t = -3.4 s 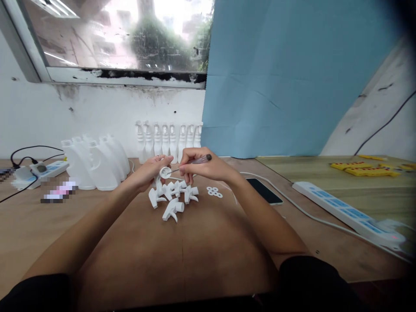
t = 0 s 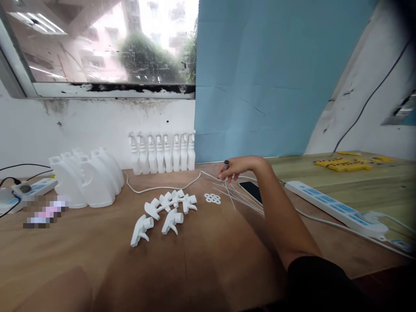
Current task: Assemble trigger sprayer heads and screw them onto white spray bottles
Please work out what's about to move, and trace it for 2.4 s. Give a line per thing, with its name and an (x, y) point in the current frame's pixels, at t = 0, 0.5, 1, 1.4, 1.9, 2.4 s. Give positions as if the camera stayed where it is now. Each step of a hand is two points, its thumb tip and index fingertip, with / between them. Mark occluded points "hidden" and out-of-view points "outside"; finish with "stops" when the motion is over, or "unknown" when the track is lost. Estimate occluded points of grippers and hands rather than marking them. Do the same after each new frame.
pen-like tool with dark end: (225, 166) (227, 165) (231, 164) (232, 163) (218, 149) (192, 151)
white spray bottle with trigger head: (135, 156) (135, 156) (135, 156) (138, 157) (180, 159) (181, 194)
right hand: (218, 181)/(220, 179) (221, 179)/(217, 177) (225, 177)/(218, 175) (226, 178)/(219, 175) (207, 147)/(202, 150) (176, 148)/(176, 145)

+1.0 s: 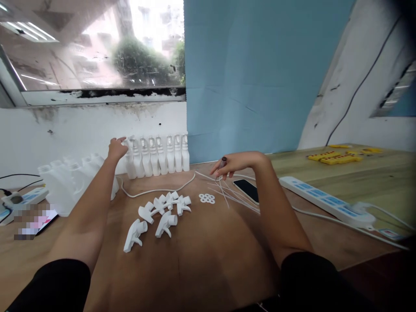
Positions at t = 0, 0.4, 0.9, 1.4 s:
pen-like tool with dark end: (221, 164) (222, 163) (206, 151) (178, 154)
white spray bottle with trigger head: (129, 161) (127, 163) (129, 168) (149, 199)
left hand: (125, 150)/(125, 140) (121, 146)/(121, 140) (118, 130)/(119, 127) (165, 155)/(166, 144)
right hand: (215, 178)/(210, 176) (217, 178)/(211, 175) (194, 149)/(190, 153) (160, 153)/(163, 148)

